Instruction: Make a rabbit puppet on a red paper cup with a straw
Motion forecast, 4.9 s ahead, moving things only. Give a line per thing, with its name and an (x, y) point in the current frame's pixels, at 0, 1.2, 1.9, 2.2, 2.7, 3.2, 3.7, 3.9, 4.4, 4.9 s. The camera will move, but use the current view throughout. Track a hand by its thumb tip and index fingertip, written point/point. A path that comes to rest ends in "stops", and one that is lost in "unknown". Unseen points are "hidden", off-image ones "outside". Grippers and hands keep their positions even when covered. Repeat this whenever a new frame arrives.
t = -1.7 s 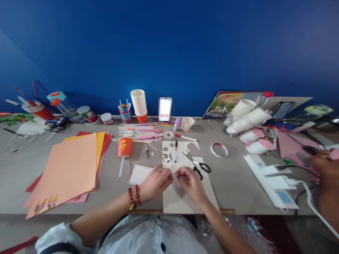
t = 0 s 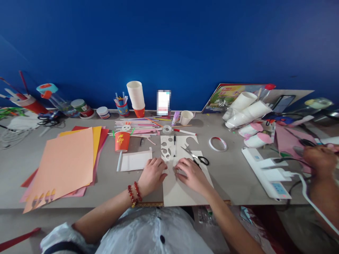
black and clear pen: (175, 146) (183, 162) (183, 170) (180, 168) (180, 169) (187, 162) (163, 160) (162, 159) (163, 161) (166, 159)
small white paper cutout: (174, 168) (173, 166) (173, 166) (172, 166) (172, 166) (177, 160) (157, 161) stops
white rectangular sheet: (136, 161) (136, 161) (136, 161) (136, 161) (141, 160) (147, 164) (149, 168) stops
left hand: (166, 174)/(167, 170) (166, 170)/(168, 166) (166, 170)/(169, 168) (144, 157)/(146, 158) (138, 160)/(141, 159) (149, 171)/(150, 158) (153, 171)/(154, 159) (153, 172)/(154, 160) (151, 169)/(151, 164) (151, 167)/(152, 164)
right hand: (179, 173)/(175, 171) (179, 158)/(178, 157) (184, 175)/(176, 170) (184, 177)/(175, 170) (185, 177)/(175, 171) (180, 170)/(179, 163) (164, 164)/(157, 159) (162, 163)/(155, 160) (162, 164)/(156, 161) (163, 160)/(158, 157)

